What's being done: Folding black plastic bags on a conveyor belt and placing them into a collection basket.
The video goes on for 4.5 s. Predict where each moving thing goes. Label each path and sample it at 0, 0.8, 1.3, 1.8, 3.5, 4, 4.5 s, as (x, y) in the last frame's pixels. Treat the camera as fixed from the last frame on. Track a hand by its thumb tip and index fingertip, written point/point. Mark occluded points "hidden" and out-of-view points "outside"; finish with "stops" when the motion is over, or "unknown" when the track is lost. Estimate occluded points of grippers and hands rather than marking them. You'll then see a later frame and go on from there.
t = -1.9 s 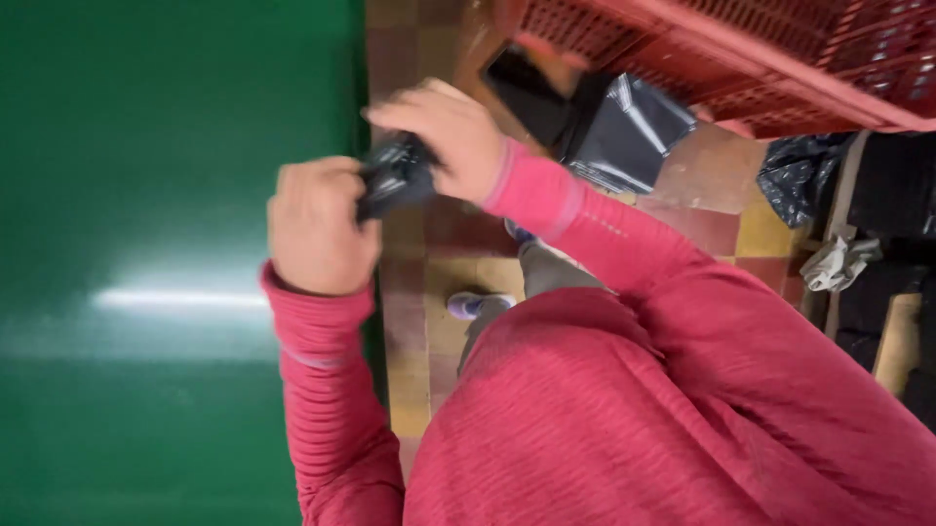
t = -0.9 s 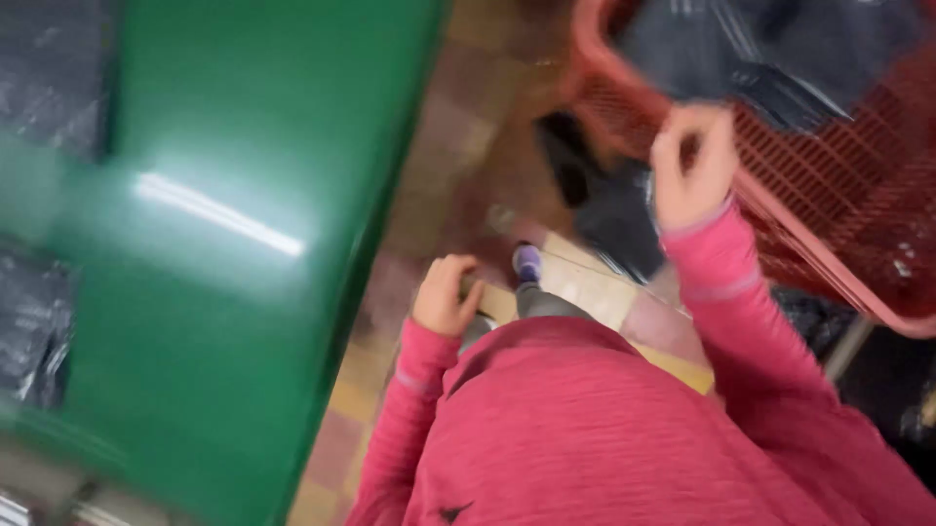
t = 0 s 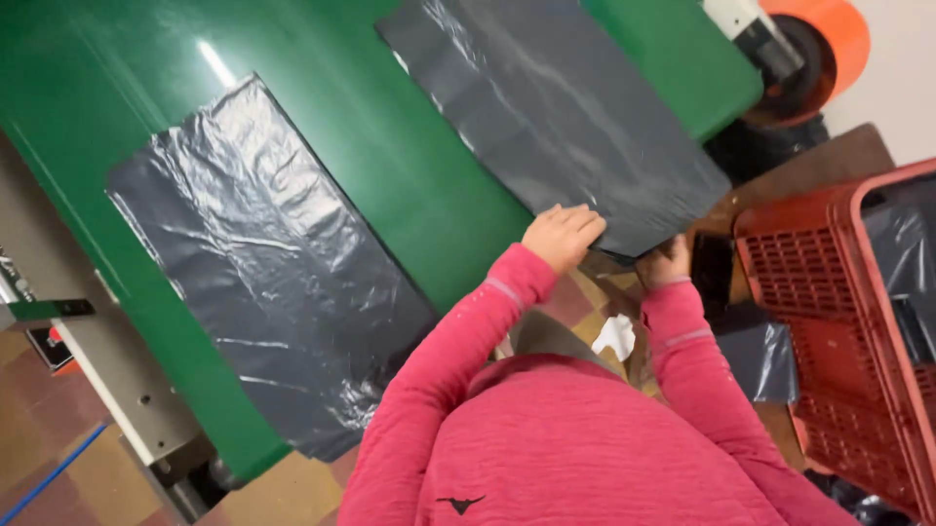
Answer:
black plastic bag: (553, 117) (519, 68) (525, 58) (522, 111) (562, 152) (650, 6) (650, 6)
black plastic bag: (271, 270) (271, 270) (271, 270) (271, 270) (271, 270) (422, 171) (434, 183)
left hand: (584, 242)/(598, 222) (432, 72)/(420, 79) (560, 103)/(536, 62) (397, 100)/(450, 93) (529, 136)/(509, 140) (453, 273)/(451, 256) (454, 289)/(452, 286)
right hand: (654, 226)/(664, 202) (601, 97)/(614, 73) (559, 17)/outside (593, 66)/(591, 52) (604, 154)/(589, 153) (584, 250)/(567, 246) (542, 204)/(545, 189)

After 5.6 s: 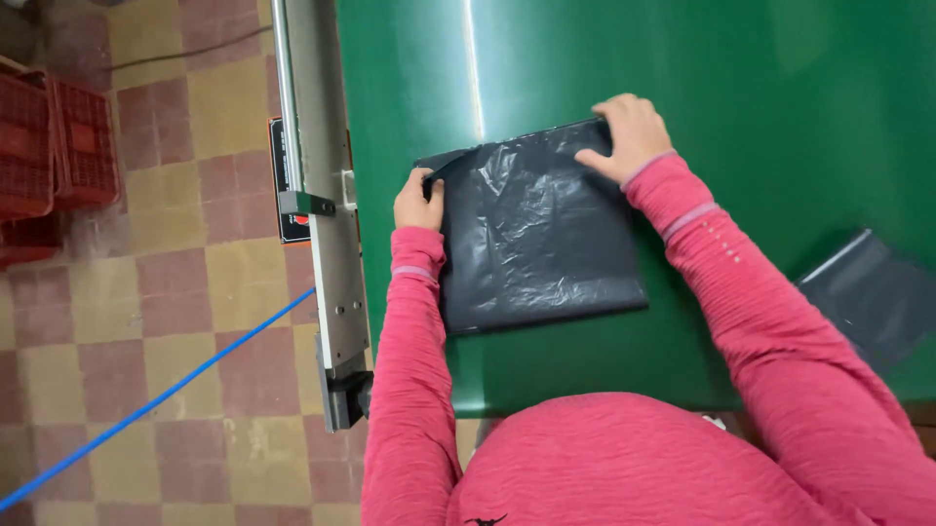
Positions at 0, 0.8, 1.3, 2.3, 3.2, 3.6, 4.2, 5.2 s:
black plastic bag: (875, 297) (875, 297) (875, 297) (875, 297) (875, 345) outside hidden hidden
black plastic bag: (534, 226) (514, 274) (540, 276) (826, 300) (886, 333) outside outside outside
left hand: (439, 178)/(426, 168) (420, 295)/(420, 264) (499, 338)/(488, 339) (789, 286)/(765, 273) (908, 328)/(914, 302) outside outside (917, 434)/(921, 417)
right hand: (583, 154)/(601, 115) (592, 305)/(579, 295) (514, 358)/(503, 334) (850, 330)/(917, 326) outside outside outside outside

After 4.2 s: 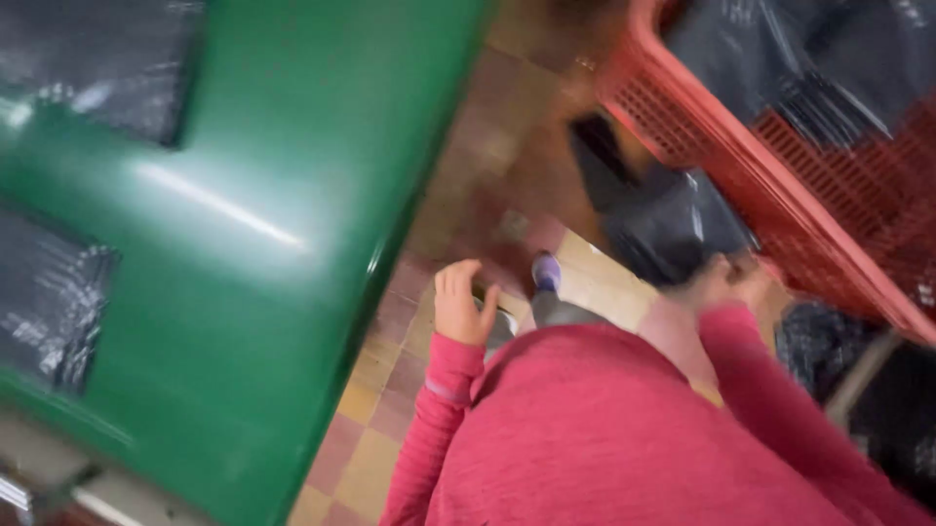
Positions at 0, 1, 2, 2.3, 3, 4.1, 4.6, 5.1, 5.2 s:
black plastic bag: (95, 61) (271, 143) (339, 84) (331, 87) (316, 126) (444, 59) (401, 100) stops
black plastic bag: (51, 297) (51, 297) (51, 297) (51, 297) (51, 297) (51, 297) (51, 297) (180, 452) (167, 457)
left hand: (491, 286)/(474, 262) (344, 207)/(337, 194) (258, 113)/(249, 120) (267, 97)/(234, 85) (288, 195)/(252, 186) (396, 69)/(383, 65) (272, 422)/(254, 409) (298, 451)/(285, 449) (303, 456)/(276, 449)
right hand: (712, 254)/(727, 250) (503, 128)/(513, 76) outside (327, 14)/outside (403, 109)/(388, 109) (482, 76)/(477, 69) (375, 366)/(337, 346) (342, 373)/(297, 384) (340, 378)/(302, 386)

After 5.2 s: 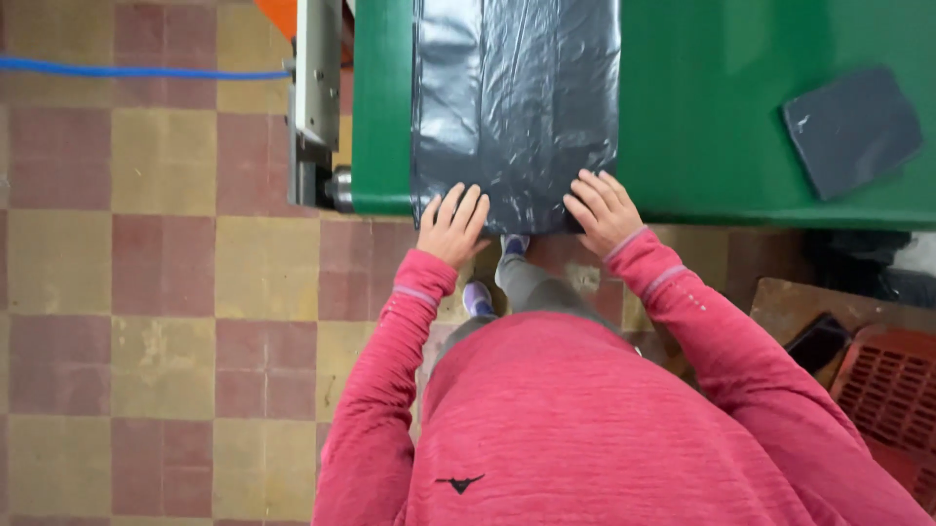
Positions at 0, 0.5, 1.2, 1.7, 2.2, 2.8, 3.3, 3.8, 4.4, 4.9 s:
black plastic bag: (853, 131) (853, 131) (853, 131) (853, 131) (853, 131) (853, 131) (853, 131) (863, 128) outside (787, 457)
black plastic bag: (516, 110) (571, 61) (571, 35) (543, 77) (573, 89) (616, 107) (792, 118) (875, 125) outside (817, 465)
left hand: (482, 233)/(483, 204) (509, 44)/(506, 24) outside (436, 21)/(451, 19) (495, 129)/(495, 124) (597, 65)/(575, 75) (796, 65)/(793, 52) (886, 97)/(875, 66) outside (842, 425)/(854, 412)
right hand: (584, 225)/(569, 195) (686, 49)/(692, 36) outside (628, 98)/(621, 78) (584, 152)/(580, 103) (632, 141)/(634, 129) (811, 143)/(842, 144) (915, 141)/outside outside (776, 482)/(782, 488)

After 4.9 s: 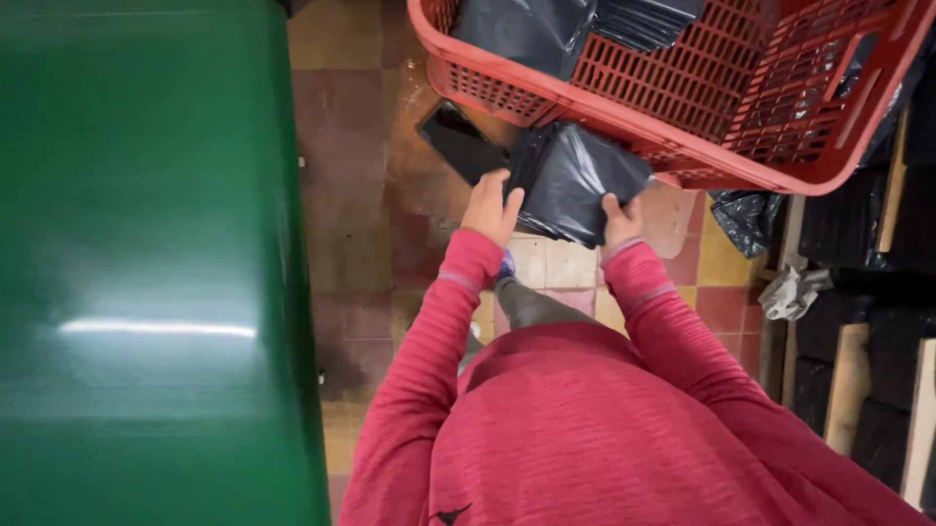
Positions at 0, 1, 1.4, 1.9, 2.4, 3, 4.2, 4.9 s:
black plastic bag: (582, 180) (557, 173) stops
black plastic bag: outside outside (90, 312) (114, 258) (67, 267) (105, 313) (128, 290) (174, 255)
left hand: (522, 198)/(510, 176) (288, 361)/(230, 358) (206, 397)/(183, 388) (23, 338)/(24, 343) (33, 317)/outside (64, 407)/(91, 339) (217, 359)/(215, 356) (118, 343)/(107, 358)
right hand: (610, 196)/(619, 181) (361, 265)/(349, 263) (340, 210)/(320, 170) (148, 200)/(133, 182) outside (110, 245)/(85, 261) (219, 348)/(173, 346) (253, 224)/(263, 225)

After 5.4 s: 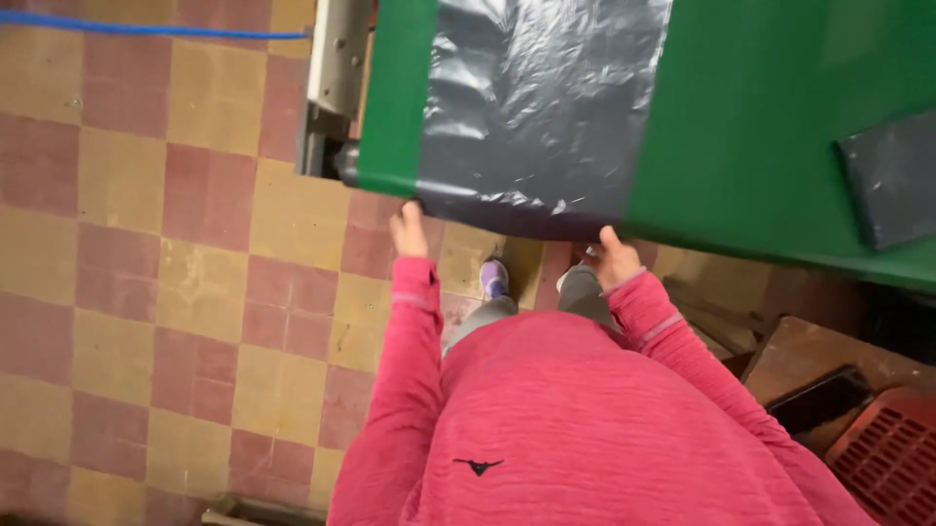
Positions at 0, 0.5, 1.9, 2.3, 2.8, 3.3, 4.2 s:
black plastic bag: (541, 110) (497, 146) (514, 103) (531, 107) (566, 120) (696, 151) (874, 156)
left hand: (414, 205)/(419, 212) (377, 248)/(389, 237) (384, 50)/(431, 53) (452, 156)/(450, 151) (531, 85)/(515, 79) (689, 110)/(695, 90) (914, 149)/(890, 113)
right hand: (603, 233)/(594, 228) (603, 280)/(607, 250) (578, 142)/(567, 125) (488, 177)/(478, 136) (583, 151)/(584, 139) (720, 176)/(750, 185) outside

